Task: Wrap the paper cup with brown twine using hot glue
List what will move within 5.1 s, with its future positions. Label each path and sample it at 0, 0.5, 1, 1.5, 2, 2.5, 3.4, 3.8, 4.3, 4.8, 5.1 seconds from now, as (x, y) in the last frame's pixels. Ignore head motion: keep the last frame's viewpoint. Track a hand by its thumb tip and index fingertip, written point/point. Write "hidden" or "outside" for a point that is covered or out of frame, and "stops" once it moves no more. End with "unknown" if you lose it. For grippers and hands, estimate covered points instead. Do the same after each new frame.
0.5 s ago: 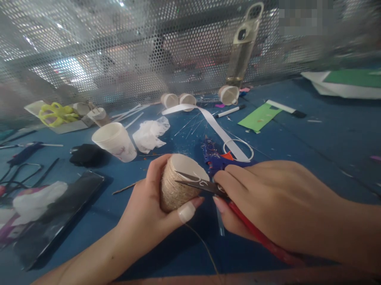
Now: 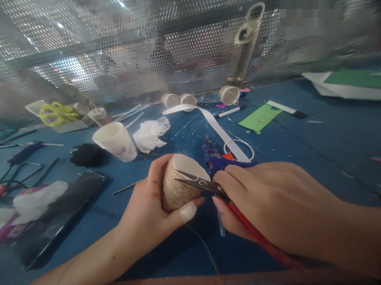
twine-wrapped paper cup: (182, 183) (184, 181) (184, 182) (185, 183) (174, 177) (175, 176) (175, 180) (180, 186) (181, 183) stops
red-handled scissors: (233, 207) (231, 206) (229, 205) (230, 205) (242, 178) (239, 180) (238, 185) (236, 191) (235, 196) (236, 200) (236, 201)
left hand: (196, 196)/(176, 159) (196, 193)/(175, 158) (195, 192)/(176, 158) (198, 194)/(177, 159) (195, 188)/(172, 158) (187, 172)/(185, 169) (168, 164)/(186, 173) (172, 167)/(194, 172) (173, 164)/(190, 161) (177, 164)/(187, 159) (174, 164)/(186, 159)
right hand: (219, 190)/(228, 197) (218, 188)/(225, 194) (218, 189)/(224, 195) (219, 189)/(224, 195) (218, 163)/(220, 171) (221, 166)/(227, 177) (217, 170)/(224, 179) (222, 177)/(224, 185) (219, 183)/(217, 181) (216, 186)/(223, 187) (217, 186)/(225, 189)

